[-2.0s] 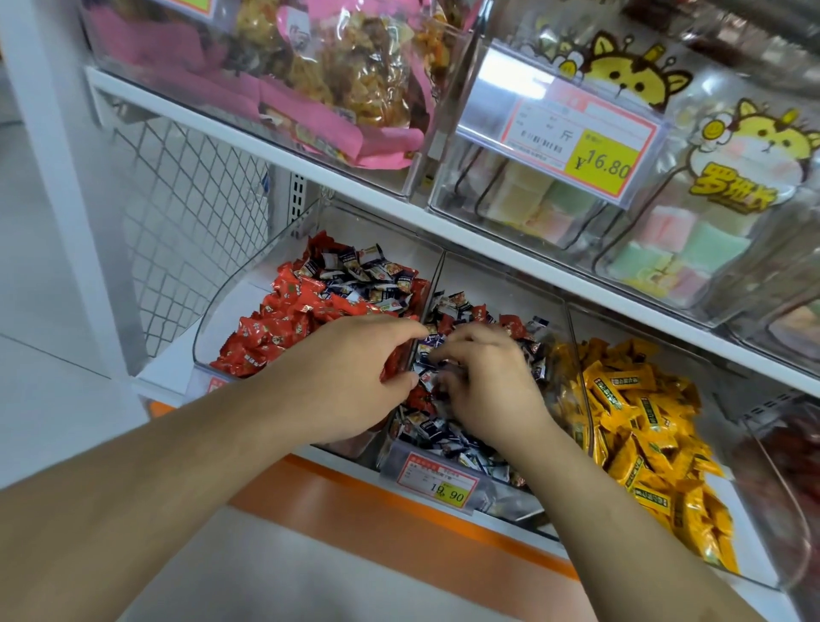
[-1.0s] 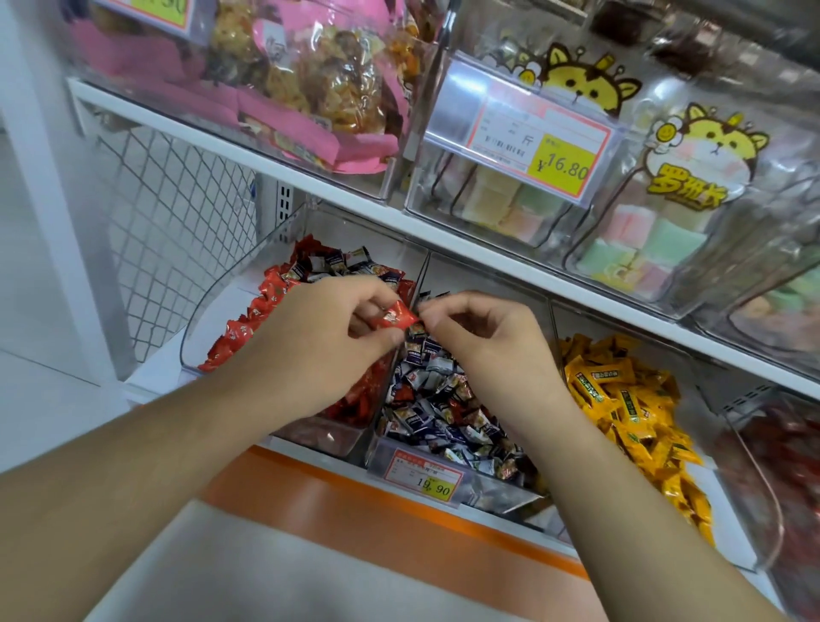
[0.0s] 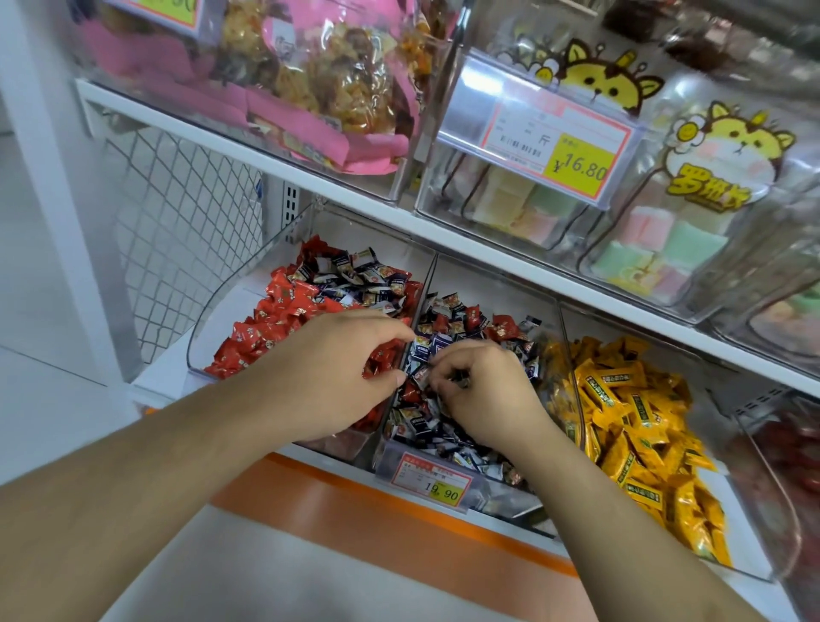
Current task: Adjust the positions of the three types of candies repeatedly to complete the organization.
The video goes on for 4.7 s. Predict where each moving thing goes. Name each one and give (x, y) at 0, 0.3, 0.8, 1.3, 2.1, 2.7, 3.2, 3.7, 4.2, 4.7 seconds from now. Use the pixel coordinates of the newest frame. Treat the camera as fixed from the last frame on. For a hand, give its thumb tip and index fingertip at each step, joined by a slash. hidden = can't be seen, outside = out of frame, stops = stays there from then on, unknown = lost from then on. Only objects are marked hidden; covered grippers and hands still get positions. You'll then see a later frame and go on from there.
red wrapped candy: hidden (410, 392) (435, 350) hidden hidden hidden hidden hidden hidden hidden
red wrapped candy: hidden hidden hidden (464, 419) (464, 419) (464, 419) (469, 408) (429, 337) hidden hidden
left hand: (408, 364)/(422, 322) (410, 364)/(424, 319) (423, 365)/(437, 301) (406, 352)/(424, 299) (420, 374)/(439, 331) (422, 374)/(439, 332) (421, 374)/(438, 333) (450, 370)/(453, 313) (391, 341)/(405, 300) (425, 384)/(445, 352)
right hand: (438, 382)/(432, 388) (407, 392)/(405, 384) (448, 347)/(445, 350) (467, 396)/(456, 397) (486, 420)/(468, 419) (478, 423)/(458, 401) (482, 400)/(477, 403) (446, 340)/(439, 351) (477, 392)/(457, 397) (465, 411)/(455, 422)

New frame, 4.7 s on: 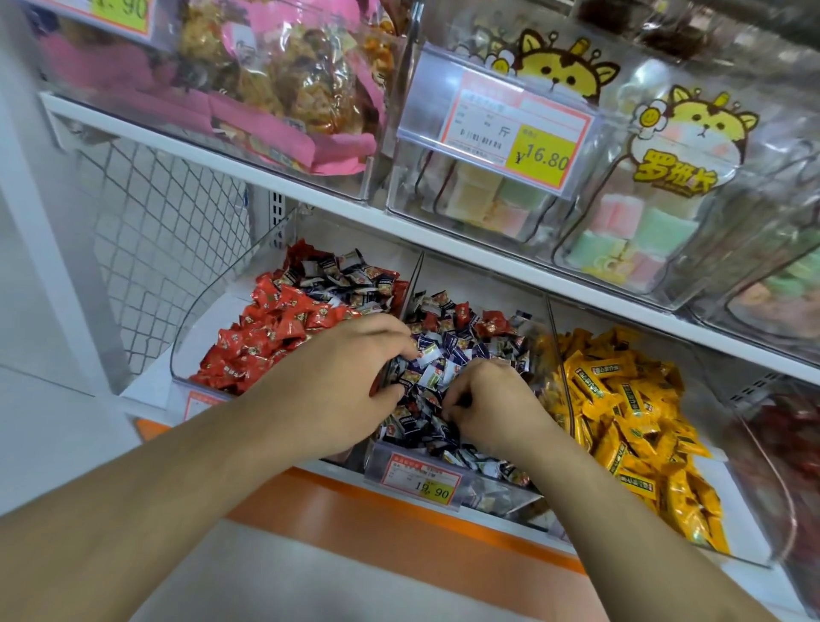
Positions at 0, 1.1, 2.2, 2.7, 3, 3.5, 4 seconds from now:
red wrapped candy: hidden hidden hidden (429, 392) (426, 397) (418, 348) (396, 342)
left hand: (410, 383)/(428, 349) (359, 331)/(370, 297) (395, 365)/(411, 326) (395, 365)/(410, 323) (396, 366)/(410, 324) (417, 369)/(428, 323) (392, 356)/(405, 323)
right hand: (456, 408)/(446, 420) (433, 373)/(418, 365) (424, 399)/(407, 389) (432, 392)/(428, 372) (437, 398)/(437, 391) (417, 362)/(427, 338) (403, 355)/(407, 321)

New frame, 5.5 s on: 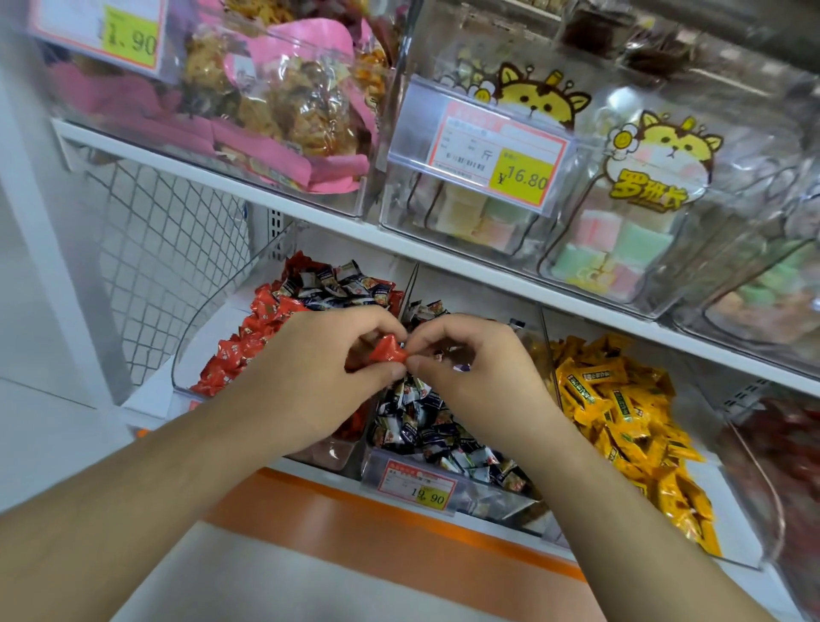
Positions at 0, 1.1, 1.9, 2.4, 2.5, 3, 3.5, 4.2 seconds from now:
red wrapped candy: hidden hidden hidden (418, 405) (426, 384) (356, 328) hidden hidden
left hand: (405, 368)/(413, 336) (393, 384)/(412, 352) (395, 384)/(414, 355) (394, 384)/(412, 353) (395, 385)/(413, 345) (360, 337)/(374, 310) (398, 349)/(408, 311) (393, 350)/(405, 308)
right hand: (409, 356)/(408, 350) (425, 399)/(415, 395) (420, 411)/(418, 415) (426, 399)/(424, 405) (433, 381)/(432, 388) (460, 345)/(450, 346) (483, 372)/(484, 335) (424, 397)/(413, 361)

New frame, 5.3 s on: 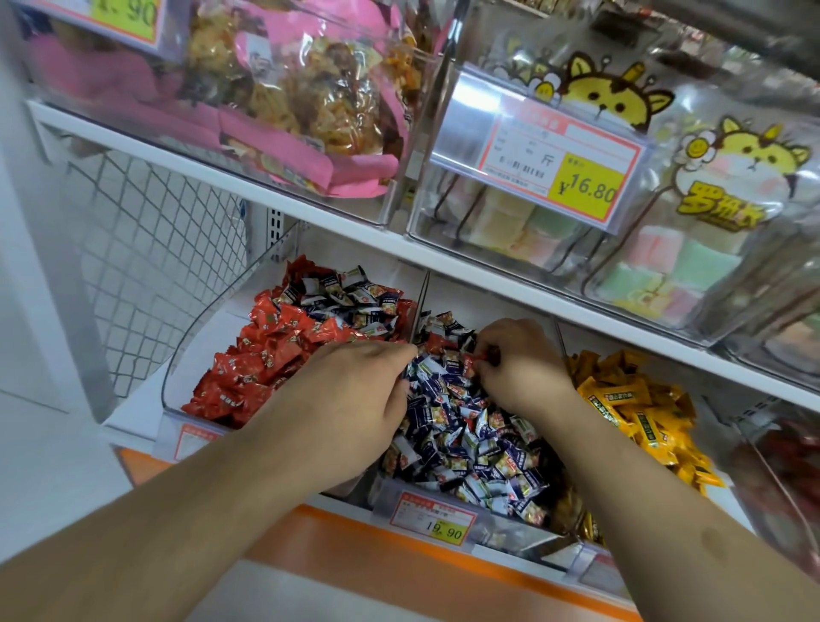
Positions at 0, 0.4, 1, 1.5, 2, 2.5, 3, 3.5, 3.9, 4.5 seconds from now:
red wrapped candy: (489, 355) (457, 367) hidden hidden hidden hidden hidden hidden hidden hidden
red wrapped candy: (434, 344) (434, 344) (434, 344) (434, 344) (434, 342) (465, 348) (450, 371) hidden hidden hidden
left hand: (412, 366)/(425, 324) (438, 372)/(440, 315) (304, 320)/(325, 293) (418, 382)/(430, 321) (417, 385)/(428, 326) (416, 387)/(426, 333) (436, 385)/(437, 330) (351, 342)/(368, 310) (420, 394)/(436, 334) (419, 398)/(436, 351)
right hand: (479, 362)/(479, 366) (472, 359)/(472, 358) (386, 336)/(389, 306) (471, 354)/(469, 331) (443, 351)/(438, 324) (472, 346)/(463, 340) (461, 360)/(459, 358) (517, 375)/(503, 361) (487, 378)/(471, 360) (495, 377)/(482, 376)

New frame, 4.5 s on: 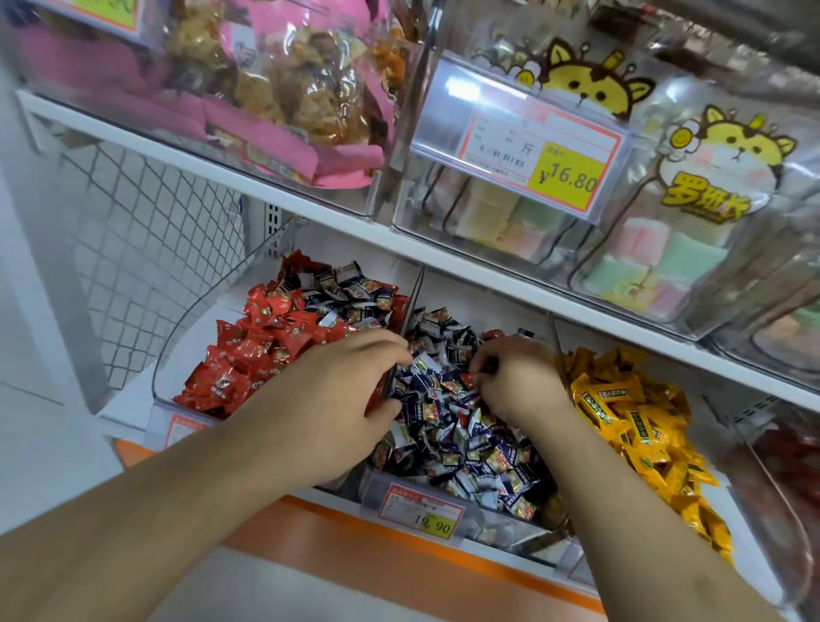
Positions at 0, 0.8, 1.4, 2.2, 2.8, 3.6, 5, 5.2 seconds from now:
red wrapped candy: (492, 336) (492, 336) (492, 336) (492, 336) (492, 336) (492, 336) (445, 367) (430, 370)
left hand: (408, 391)/(426, 345) (357, 347)/(366, 303) (514, 433)/(529, 384) (517, 421)/(533, 395) (503, 404)/(510, 415) (424, 375)/(427, 316) (455, 393)/(460, 343) (438, 384)/(442, 354)
right hand: (489, 373)/(475, 371) (485, 353)/(471, 345) (567, 413)/(546, 382) (568, 418)/(557, 408) (572, 423)/(560, 417) (541, 382)/(536, 343) (451, 392)/(461, 379) (458, 392)/(457, 370)

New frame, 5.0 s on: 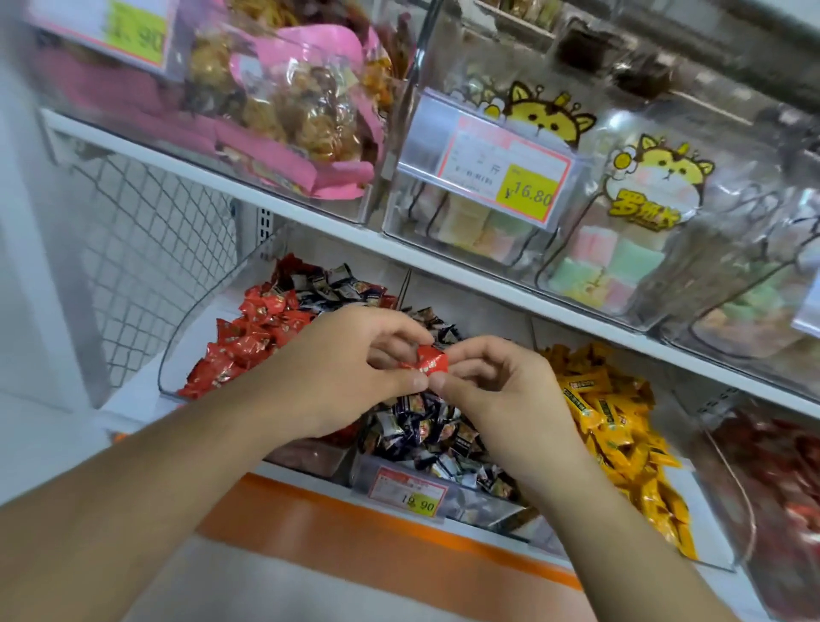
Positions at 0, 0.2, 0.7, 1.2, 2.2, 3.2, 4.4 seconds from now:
red wrapped candy: hidden hidden hidden hidden (472, 380) (428, 368) hidden
left hand: (435, 381)/(440, 337) (421, 373)/(424, 346) (352, 329)/(353, 288) (400, 384)/(409, 316) (405, 379)/(414, 316) (441, 377)/(452, 347) (396, 383)/(412, 351)
right hand: (433, 380)/(442, 369) (439, 380)/(438, 361) (492, 381)/(488, 351) (444, 429)/(432, 377) (486, 371)/(471, 362) (450, 362)/(442, 377) (487, 353)/(474, 346)

